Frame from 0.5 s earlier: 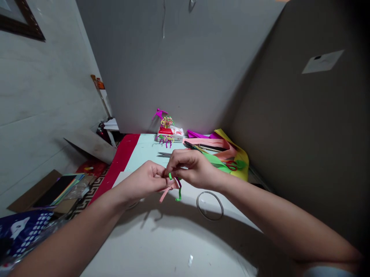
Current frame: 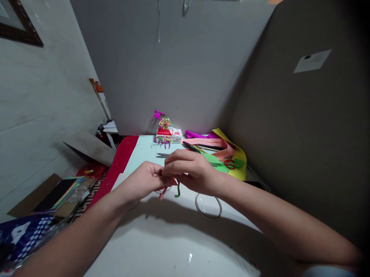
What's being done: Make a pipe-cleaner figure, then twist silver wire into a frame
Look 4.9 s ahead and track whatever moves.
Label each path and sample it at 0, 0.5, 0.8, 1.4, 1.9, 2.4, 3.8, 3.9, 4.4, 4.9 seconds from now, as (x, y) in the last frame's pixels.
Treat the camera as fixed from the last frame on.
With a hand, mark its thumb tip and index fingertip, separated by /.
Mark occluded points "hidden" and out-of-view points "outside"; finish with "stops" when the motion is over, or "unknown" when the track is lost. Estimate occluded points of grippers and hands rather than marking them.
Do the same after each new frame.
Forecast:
pink and green pipe-cleaner figure: (172, 183) (169, 173) (168, 169) (165, 164) (183, 138) (178, 140) stops
left hand: (176, 181)/(171, 189) (173, 172)/(170, 182) (170, 166)/(168, 175) (167, 163)/(164, 173) (169, 164)/(169, 169) (169, 174)/(170, 182) (174, 186)/(175, 192) stops
right hand: (171, 173)/(164, 178) (179, 162)/(170, 158) (180, 187)/(177, 182) (177, 169)/(176, 163) (180, 137)/(183, 138) (179, 137)/(180, 135) stops

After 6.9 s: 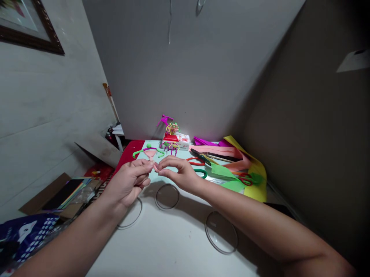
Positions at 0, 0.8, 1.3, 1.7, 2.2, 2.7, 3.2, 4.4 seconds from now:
pink and green pipe-cleaner figure: (150, 154) (148, 154) (149, 155) (152, 155) (187, 142) (185, 147) (185, 150) hidden
left hand: (157, 164)/(145, 173) (155, 163)/(147, 171) (157, 163)/(148, 170) (161, 164)/(154, 171) (168, 174)/(169, 166) (173, 187)/(177, 186) (171, 188)/(176, 188) (170, 192)/(176, 191)
right hand: (158, 174)/(157, 174) (154, 177)/(151, 174) (151, 176)/(151, 181) (159, 172)/(153, 166) (183, 142)/(185, 144) unknown

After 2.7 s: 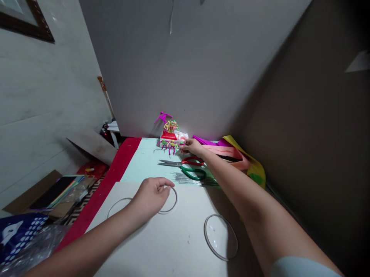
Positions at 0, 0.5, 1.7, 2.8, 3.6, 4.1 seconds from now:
pink and green pipe-cleaner figure: (185, 146) (183, 149) hidden (158, 160) (153, 166) (155, 166)
left hand: (172, 190)/(175, 189) (169, 191)/(175, 190) (168, 195)/(175, 194) (160, 168)/(157, 170) (154, 175)/(153, 177) (154, 175)/(153, 178)

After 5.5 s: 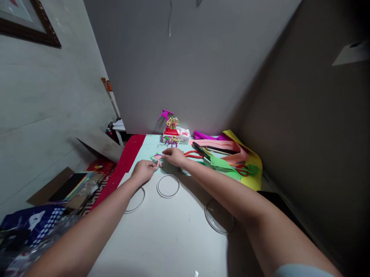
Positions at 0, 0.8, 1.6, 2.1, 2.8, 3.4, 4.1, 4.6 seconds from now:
right hand: (164, 154)/(165, 152) (156, 157)/(157, 155) (160, 161)/(161, 157) (160, 159)/(161, 156) (160, 161)/(161, 157) (163, 164)/(160, 160) (161, 164)/(160, 159) (158, 161)/(159, 158)

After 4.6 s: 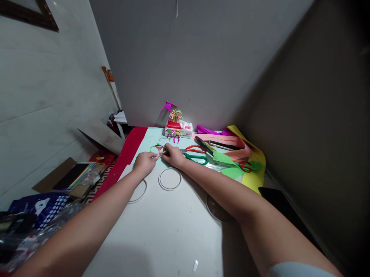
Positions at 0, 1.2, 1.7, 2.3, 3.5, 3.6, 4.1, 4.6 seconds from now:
pink and green pipe-cleaner figure: (159, 149) (159, 148) (180, 132) (188, 134) (187, 135) (186, 135) (187, 133) (185, 136)
right hand: (160, 154)/(161, 151) (163, 146)/(163, 144) (182, 131)/(183, 130) (192, 132)/(194, 130) unknown

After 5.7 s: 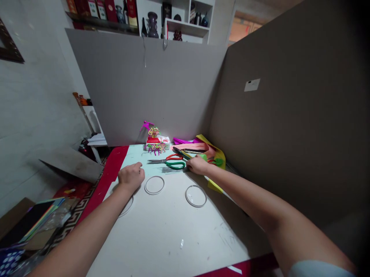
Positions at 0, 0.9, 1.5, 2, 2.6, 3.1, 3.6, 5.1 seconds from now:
thin straight silver wire: hidden hidden (187, 150) (175, 189) (174, 188) (175, 183) stops
left hand: (139, 168)/(141, 166) (142, 172)/(143, 171) (150, 171)/(152, 169) (167, 173)/(169, 171) (176, 183)/(178, 184) (176, 183)/(178, 189) (175, 181)/(177, 186) (176, 182)/(177, 185)
right hand: (188, 170)/(187, 165) (187, 168)/(186, 164) (188, 145)/(188, 146) (172, 180)/(174, 179) (174, 189)/(174, 190) (177, 186)/(178, 190) stops

